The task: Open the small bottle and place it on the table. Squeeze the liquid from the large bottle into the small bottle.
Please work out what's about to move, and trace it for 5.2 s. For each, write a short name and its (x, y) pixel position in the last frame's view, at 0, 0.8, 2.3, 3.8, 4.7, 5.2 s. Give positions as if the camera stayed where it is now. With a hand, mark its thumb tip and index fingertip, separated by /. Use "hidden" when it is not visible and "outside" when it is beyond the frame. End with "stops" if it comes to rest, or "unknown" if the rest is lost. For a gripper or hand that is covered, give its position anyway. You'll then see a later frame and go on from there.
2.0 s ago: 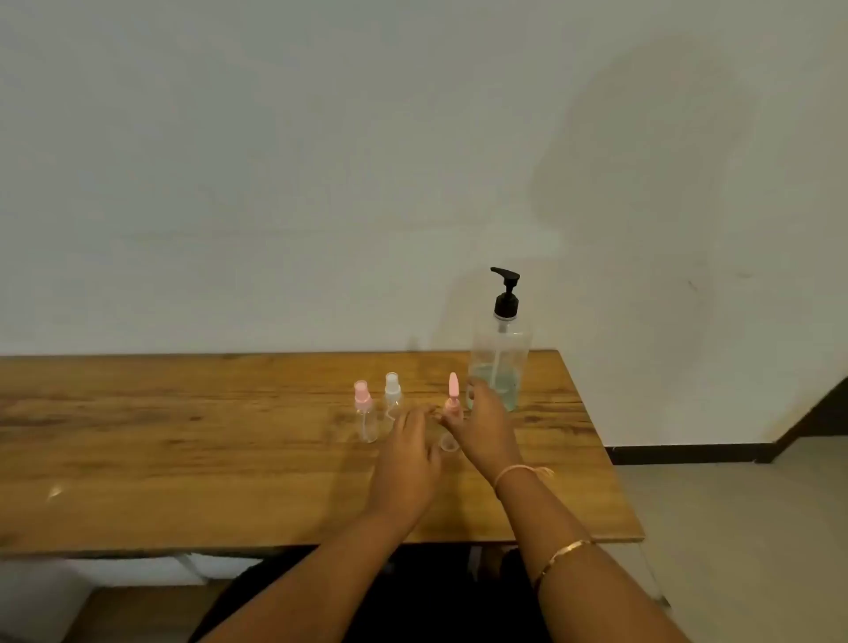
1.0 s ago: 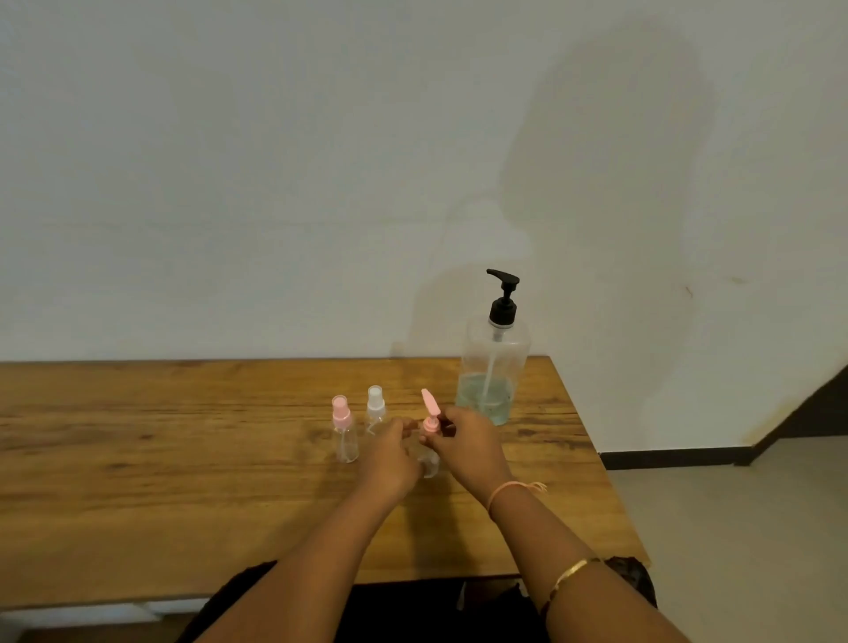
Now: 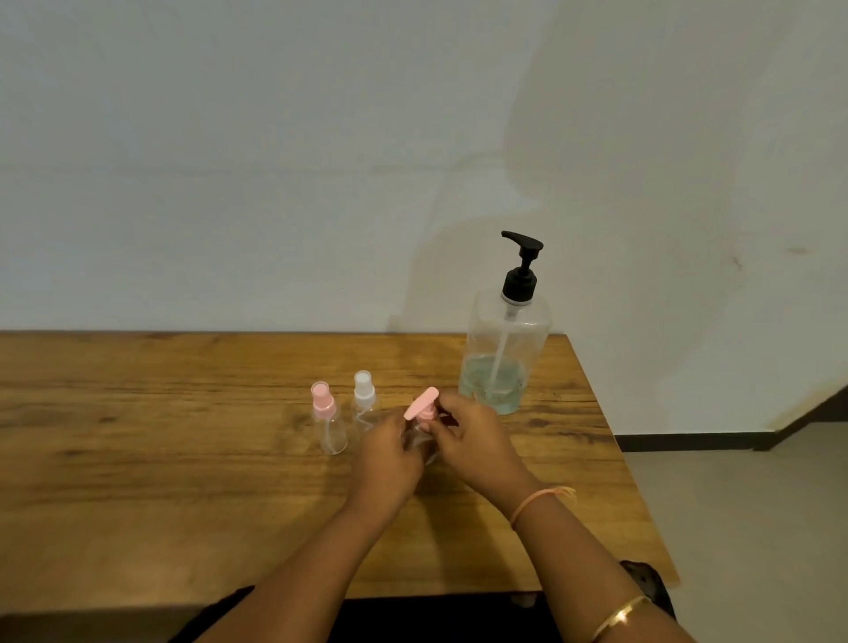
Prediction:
pink pump cap with tube: (424, 412) (427, 402) (521, 371) (462, 497) stops
large clear bottle with black pump: (504, 350) (504, 350) (504, 350) (504, 350) (506, 391) (500, 405)
left hand: (428, 433)/(430, 417) (429, 434)/(432, 410) (440, 440)/(429, 419) (434, 439)/(421, 411) (440, 449)/(430, 436) (444, 438)/(433, 415)
right hand: (422, 417)/(417, 411) (415, 401)/(446, 322) (509, 363)/(526, 355) (478, 376)/(519, 322) (482, 420)/(513, 362) (474, 431)/(511, 372)

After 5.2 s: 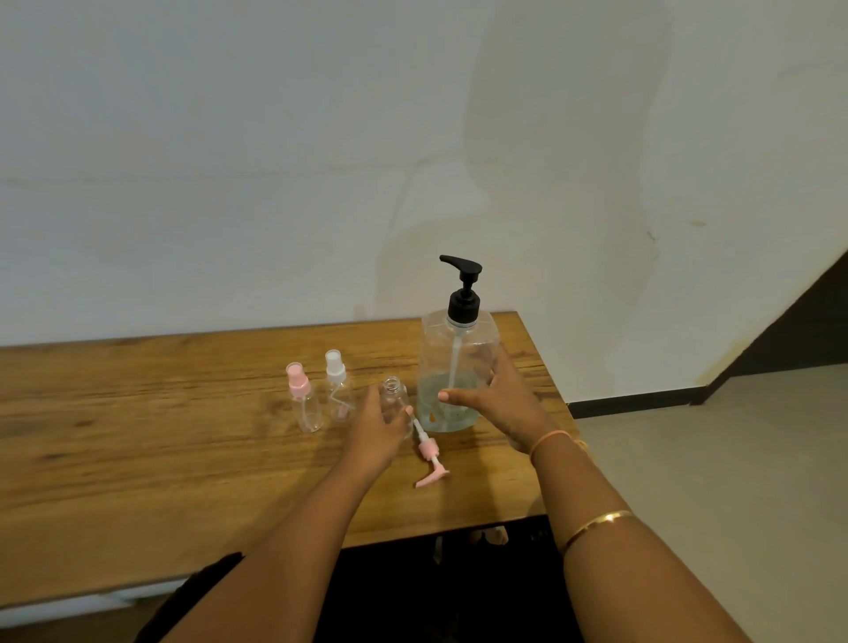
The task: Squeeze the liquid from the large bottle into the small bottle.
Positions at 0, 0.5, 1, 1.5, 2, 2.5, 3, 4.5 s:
small clear plastic bottle: (392, 400) (383, 388) (401, 345) (413, 328) (408, 295) (405, 295) (393, 293) (404, 295)
left hand: (411, 404)/(400, 387) (408, 392)/(393, 355) (424, 346)/(407, 318) (452, 328)/(417, 305) (420, 311)/(402, 273) (411, 309)/(393, 253) (407, 302)/(385, 270) (421, 306)/(402, 270)
right hand: (435, 392)/(464, 341) (437, 372)/(502, 292) (464, 268)/(461, 258) (473, 274)/(459, 264) (477, 277)/(464, 273) (479, 287)/(465, 275) (469, 272)/(460, 273) (467, 289)/(460, 278)

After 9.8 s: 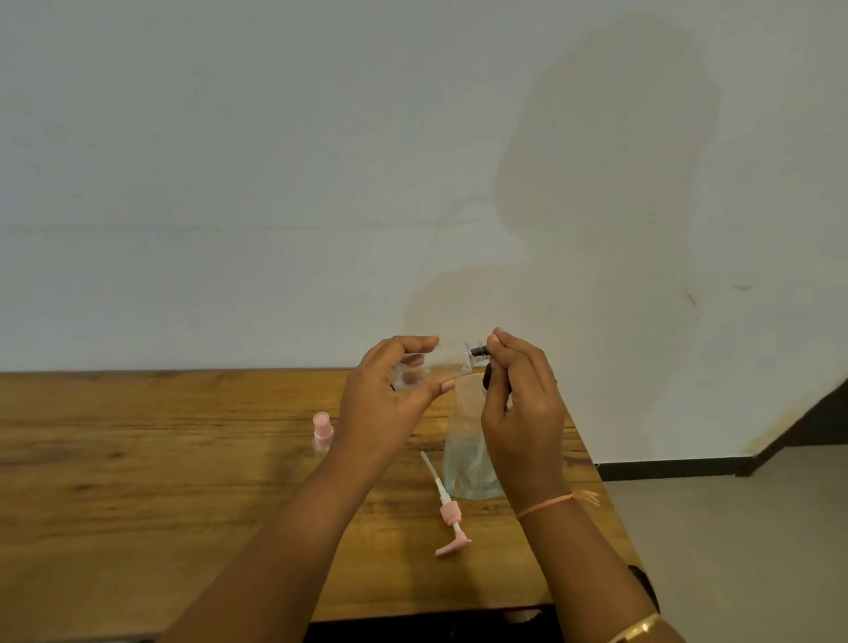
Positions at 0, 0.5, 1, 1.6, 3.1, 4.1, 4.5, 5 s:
left hand: (455, 376)/(441, 338) (454, 373)/(440, 334) (456, 377)/(442, 335) (456, 376)/(441, 337) (463, 382)/(443, 349) (464, 381)/(448, 360) stops

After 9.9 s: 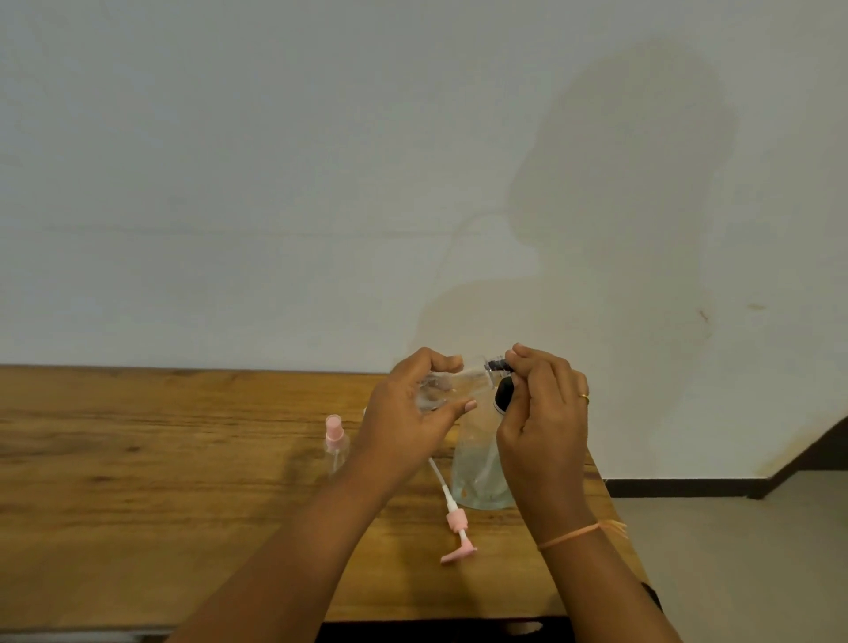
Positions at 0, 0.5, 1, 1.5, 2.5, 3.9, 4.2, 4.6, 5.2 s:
left hand: (480, 402)/(466, 369) (480, 407)/(460, 382) (480, 403)/(462, 379) (482, 394)/(469, 365) (479, 403)/(463, 385) (480, 403)/(463, 383) (482, 399)/(464, 379) (479, 407)/(462, 386) (477, 408)/(459, 384)

